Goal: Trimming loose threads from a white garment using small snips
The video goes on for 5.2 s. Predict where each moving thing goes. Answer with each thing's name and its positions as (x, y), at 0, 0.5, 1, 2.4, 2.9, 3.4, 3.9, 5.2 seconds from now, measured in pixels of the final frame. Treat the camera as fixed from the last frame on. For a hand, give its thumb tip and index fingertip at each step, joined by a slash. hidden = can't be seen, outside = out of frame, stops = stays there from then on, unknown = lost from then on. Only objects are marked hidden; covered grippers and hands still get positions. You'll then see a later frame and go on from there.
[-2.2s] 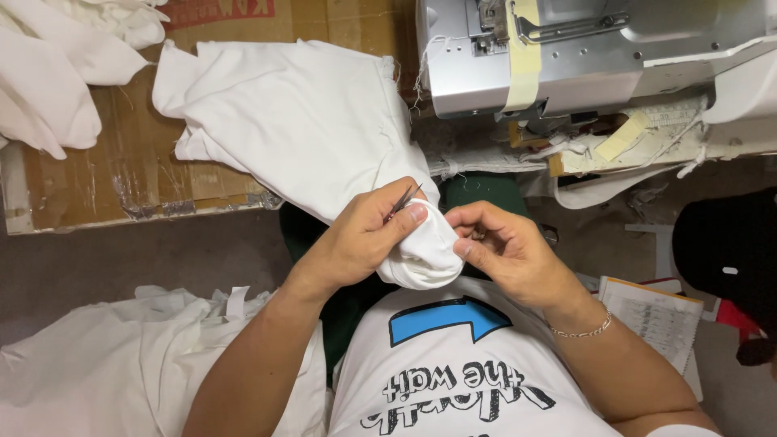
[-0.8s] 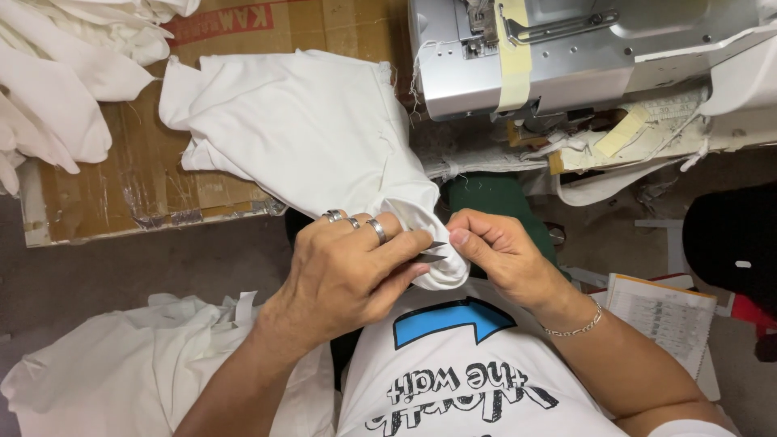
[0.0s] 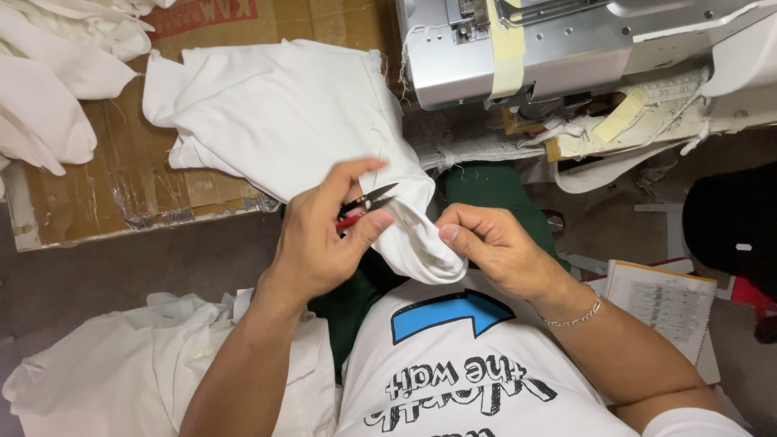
small red-handled thread snips: (361, 206) (398, 198) (399, 201) (379, 187) (379, 179) (416, 271) hidden (378, 226)
left hand: (387, 212)/(379, 167) (431, 212)/(423, 212) (428, 212)/(420, 212) (408, 186)/(405, 201) (404, 179)/(404, 195) (414, 258)/(454, 235) (332, 197)/(347, 221) (398, 229)/(395, 202)
right hand: (443, 230)/(444, 252) (456, 209)/(450, 230) (441, 233)/(448, 239) (451, 267)/(445, 241) (453, 262)/(440, 233) (455, 242)/(446, 214) (459, 242)/(452, 202) (459, 234)/(449, 203)

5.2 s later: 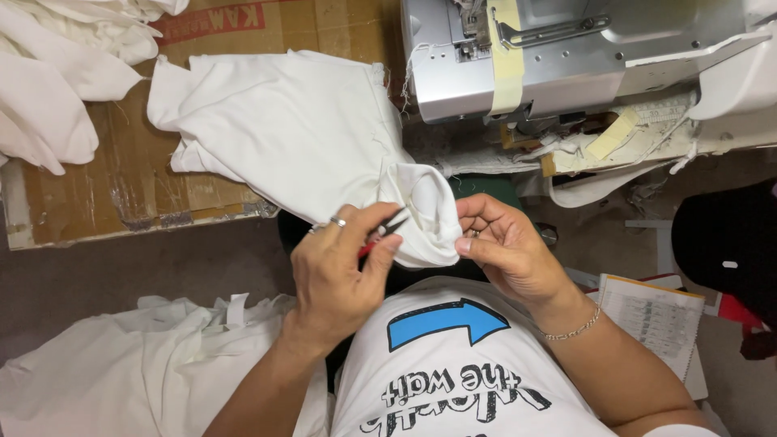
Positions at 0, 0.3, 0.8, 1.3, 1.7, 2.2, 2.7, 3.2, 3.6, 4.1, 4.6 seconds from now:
small red-handled thread snips: (379, 234) (389, 233) (393, 198) (425, 222) (408, 221) (419, 263) (425, 268) (418, 269) (416, 317) (417, 264) (411, 280)
left hand: (398, 237)/(396, 211) (412, 237)/(406, 208) (423, 192)/(419, 186) (425, 215)/(423, 203) (415, 212)/(413, 206) (444, 278)/(432, 235) (439, 272)/(434, 236) (428, 275)/(432, 253) (450, 331)/(439, 317) (434, 271)/(431, 239) (443, 285)/(426, 265)
right hand: (457, 244)/(447, 213) (458, 242)/(448, 209) (473, 243)/(449, 214) (442, 252)/(440, 243) (440, 231)/(437, 236) (458, 238)/(450, 246) (453, 242)/(457, 254) (451, 249)/(456, 258) (447, 241)/(449, 247) (453, 242)/(452, 249) (447, 250)/(448, 257)

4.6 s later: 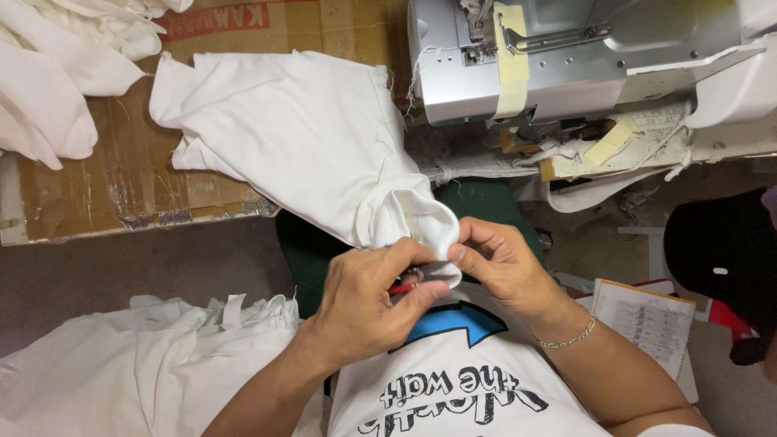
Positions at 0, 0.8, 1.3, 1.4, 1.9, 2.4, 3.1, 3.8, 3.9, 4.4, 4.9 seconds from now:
small red-handled thread snips: (414, 280) (413, 272) (414, 278) (418, 281) (411, 278) (383, 271) (417, 280) stops
left hand: (446, 285)/(429, 265) (432, 278)/(430, 247) (435, 284)/(432, 256) (436, 291)/(434, 273) (435, 288)/(431, 257) (409, 281)/(412, 263) (431, 285)/(431, 254) (432, 290)/(433, 263) stops

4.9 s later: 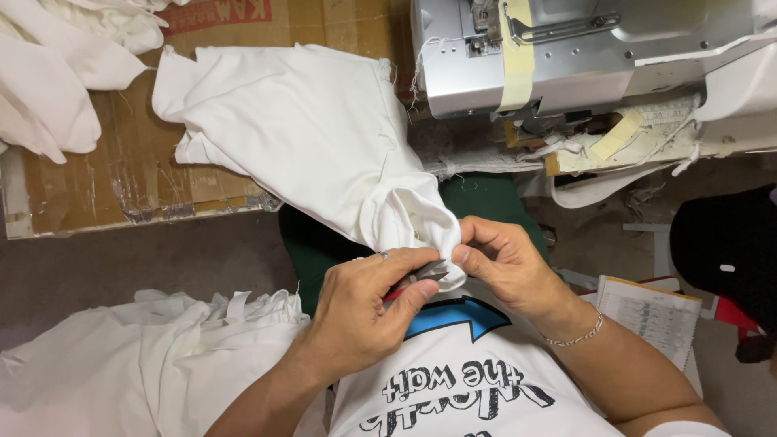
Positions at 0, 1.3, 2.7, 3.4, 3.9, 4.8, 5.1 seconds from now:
small red-handled thread snips: (415, 278) (415, 276) (427, 264) hidden hidden (378, 234) (380, 232)
left hand: (434, 285)/(435, 254) (431, 281)/(430, 252) (422, 273)/(428, 257) (430, 267)/(431, 275) (450, 292)/(417, 254) (414, 237)/(419, 238) (415, 236)/(420, 243)
right hand: (454, 252)/(454, 262) (451, 251)/(449, 260) (449, 257)/(443, 261) (440, 249)/(443, 262) (449, 239)/(449, 248) (445, 235)/(448, 250) (439, 230)/(438, 219)

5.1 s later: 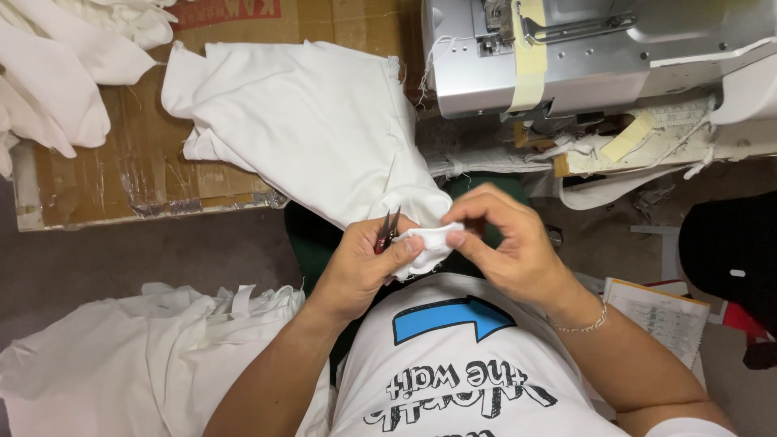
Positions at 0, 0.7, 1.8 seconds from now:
small red-handled thread snips: (386, 232) (400, 240) (378, 229)
left hand: (421, 237)/(425, 244) (428, 245)/(434, 256) (404, 235)/(411, 249)
right hand: (445, 232)/(444, 220) (460, 239)/(461, 248) (521, 228)/(531, 222)

